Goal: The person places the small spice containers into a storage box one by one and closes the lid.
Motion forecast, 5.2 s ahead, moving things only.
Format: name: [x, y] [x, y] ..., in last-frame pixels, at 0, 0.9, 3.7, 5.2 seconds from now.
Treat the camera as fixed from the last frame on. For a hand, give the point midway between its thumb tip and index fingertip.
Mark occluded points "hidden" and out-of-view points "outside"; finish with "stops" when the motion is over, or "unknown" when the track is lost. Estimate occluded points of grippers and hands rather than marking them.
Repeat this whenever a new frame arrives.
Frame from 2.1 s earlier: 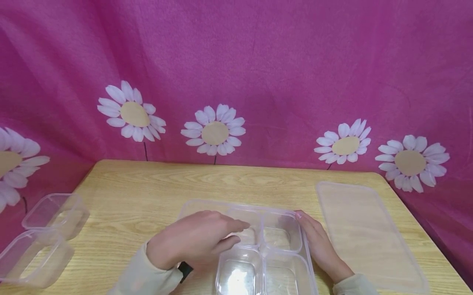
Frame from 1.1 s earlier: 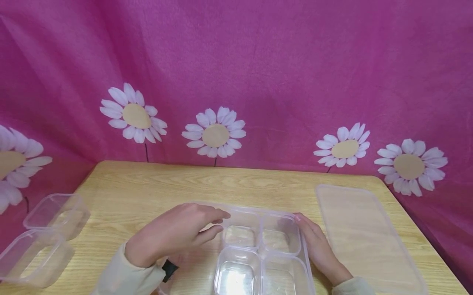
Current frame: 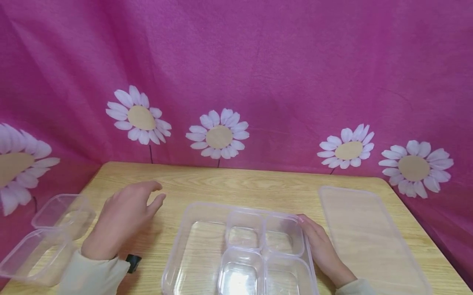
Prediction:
small clear plastic container: [38, 256] hidden [50, 251] [53, 239]
left hand: [169, 192] [99, 235] [83, 238] [84, 233]

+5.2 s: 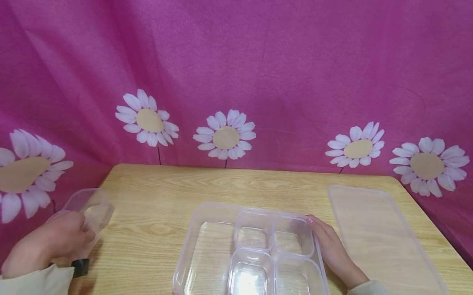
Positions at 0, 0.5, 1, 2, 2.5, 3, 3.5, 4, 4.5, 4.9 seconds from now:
small clear plastic container: [68, 239] [100, 223] [145, 214] [191, 213] [204, 229] [209, 249] [209, 260] [208, 265] [207, 268] [207, 270]
left hand: [97, 234] [123, 224] [162, 226] [200, 239] [216, 259] [216, 272] [221, 284] [220, 293] outside outside

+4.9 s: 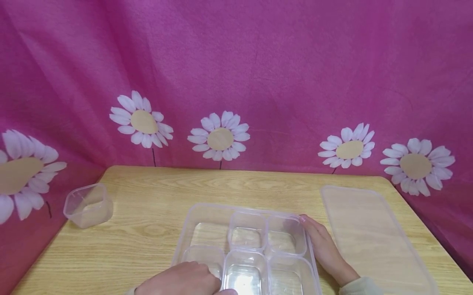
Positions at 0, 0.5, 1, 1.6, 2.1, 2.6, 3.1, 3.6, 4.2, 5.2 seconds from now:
left hand: [224, 294] [220, 287] [220, 287] [221, 287] [220, 288] [217, 286] [209, 252] [191, 215] [154, 191] [117, 192]

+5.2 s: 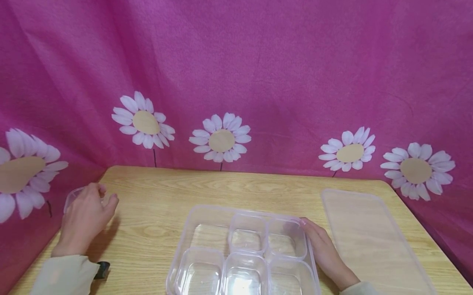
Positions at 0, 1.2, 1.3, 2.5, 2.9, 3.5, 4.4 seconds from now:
small clear plastic container: [86, 205] [89, 205] [89, 205] [96, 204] [101, 205] [108, 206] [126, 208]
left hand: [117, 192] [116, 204] [116, 205] [122, 208] [126, 208] [134, 210] [145, 219]

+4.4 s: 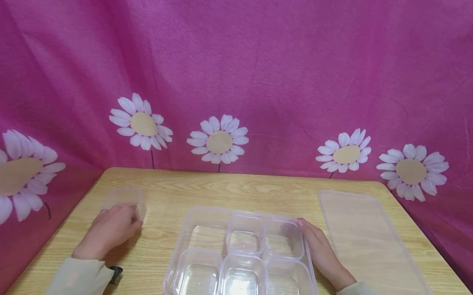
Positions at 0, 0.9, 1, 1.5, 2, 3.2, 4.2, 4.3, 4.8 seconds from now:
small clear plastic container: [123, 209] [141, 203] [143, 203] [153, 201] [177, 197] [200, 201] [211, 209] [211, 210] [207, 216]
left hand: [142, 220] [159, 216] [161, 215] [173, 215] [196, 212] [209, 221] [220, 223] stops

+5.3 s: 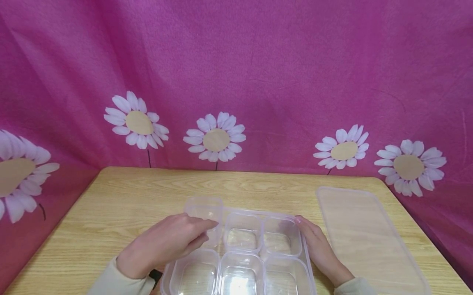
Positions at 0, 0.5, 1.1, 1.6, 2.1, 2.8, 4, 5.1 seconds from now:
left hand: [217, 227] [216, 236] [218, 237] [213, 244] [212, 246] [212, 246] [214, 236] [192, 194]

